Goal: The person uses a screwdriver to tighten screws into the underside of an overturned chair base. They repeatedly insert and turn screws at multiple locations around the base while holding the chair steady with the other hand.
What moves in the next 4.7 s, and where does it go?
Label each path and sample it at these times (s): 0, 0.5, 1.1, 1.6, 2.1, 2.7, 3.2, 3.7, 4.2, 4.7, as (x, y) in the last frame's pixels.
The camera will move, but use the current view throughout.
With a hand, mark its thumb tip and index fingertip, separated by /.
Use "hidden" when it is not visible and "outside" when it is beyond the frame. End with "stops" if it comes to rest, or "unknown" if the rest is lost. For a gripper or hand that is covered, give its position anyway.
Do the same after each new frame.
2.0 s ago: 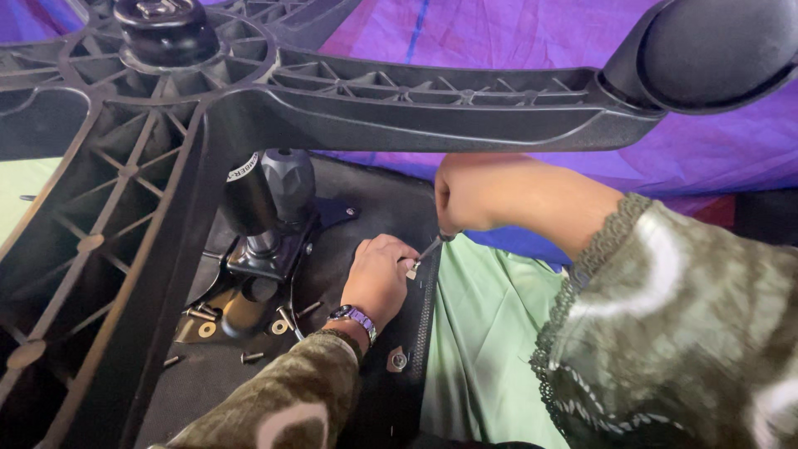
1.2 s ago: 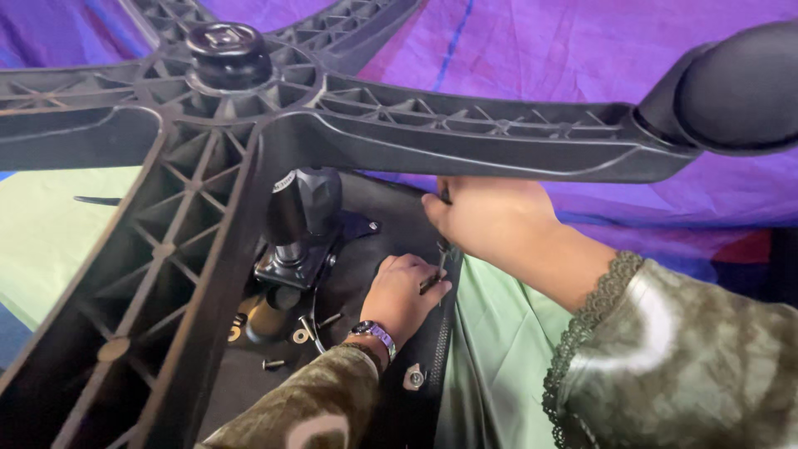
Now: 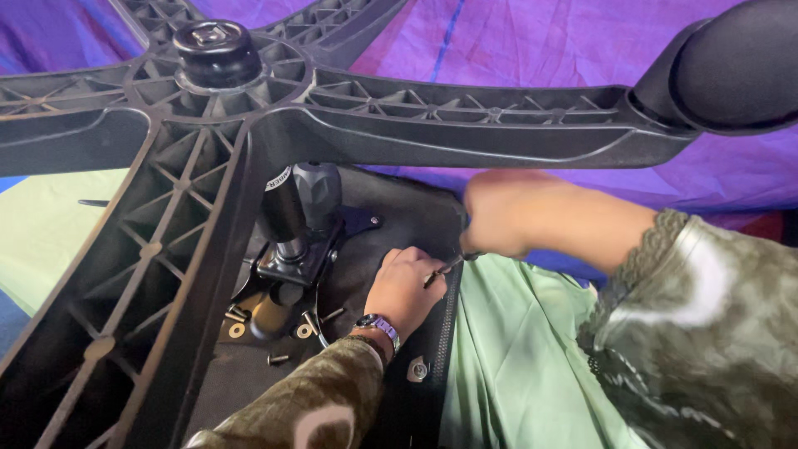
screwdriver with dark red handle: (463, 256) (451, 243) (459, 233) (456, 228) (461, 224) (468, 224) (468, 236) (474, 239) (467, 245) (459, 239)
metal screw: (430, 279) (435, 274) (442, 267) (428, 277) stops
right hand: (470, 249)/(496, 238) (455, 234)/(469, 217) (464, 251)/(459, 227) (448, 243)/(438, 200) (443, 226)/(458, 198) (467, 233)/(479, 208) (459, 222)/(483, 222) (474, 213)/(492, 198) (472, 228)/(493, 244) (460, 222)/(481, 221)

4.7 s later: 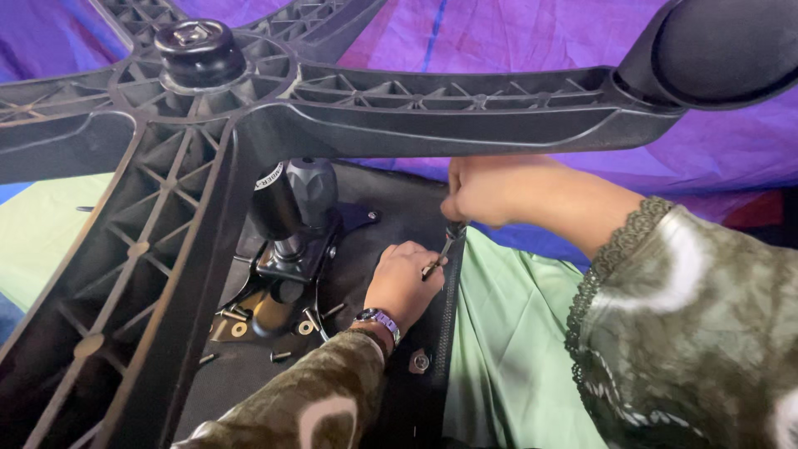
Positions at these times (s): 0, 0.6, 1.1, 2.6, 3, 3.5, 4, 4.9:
screwdriver with dark red handle: (454, 229) (457, 238) (471, 250) (465, 230) (464, 237) (467, 222) (463, 239) (465, 227)
right hand: (454, 213)/(475, 211) (456, 232)/(475, 218) (496, 267)/(481, 239) (473, 201)/(488, 214) (479, 243)/(473, 225) (465, 236)/(464, 208) (469, 239)/(490, 216) (464, 207)/(490, 210)

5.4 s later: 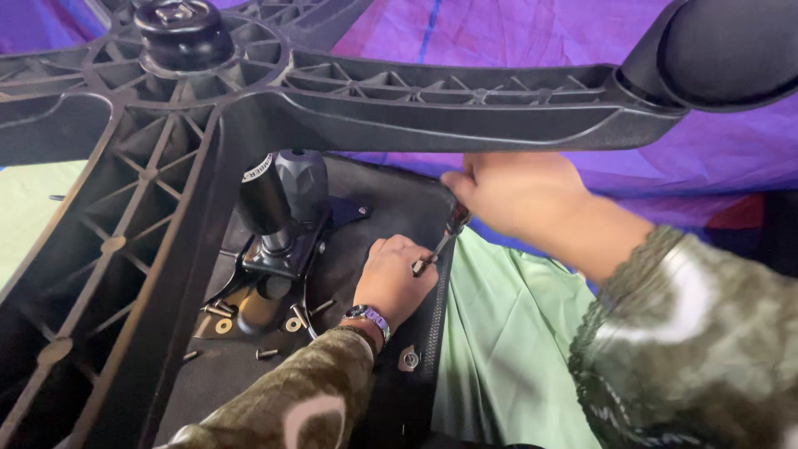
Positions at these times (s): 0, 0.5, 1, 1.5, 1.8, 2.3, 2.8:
right hand: (447, 185)/(475, 182) (449, 207)/(481, 191) (441, 211)/(457, 197) (455, 214)/(456, 186) (456, 187)/(491, 179) (453, 197)/(475, 193) (447, 204)/(475, 205)

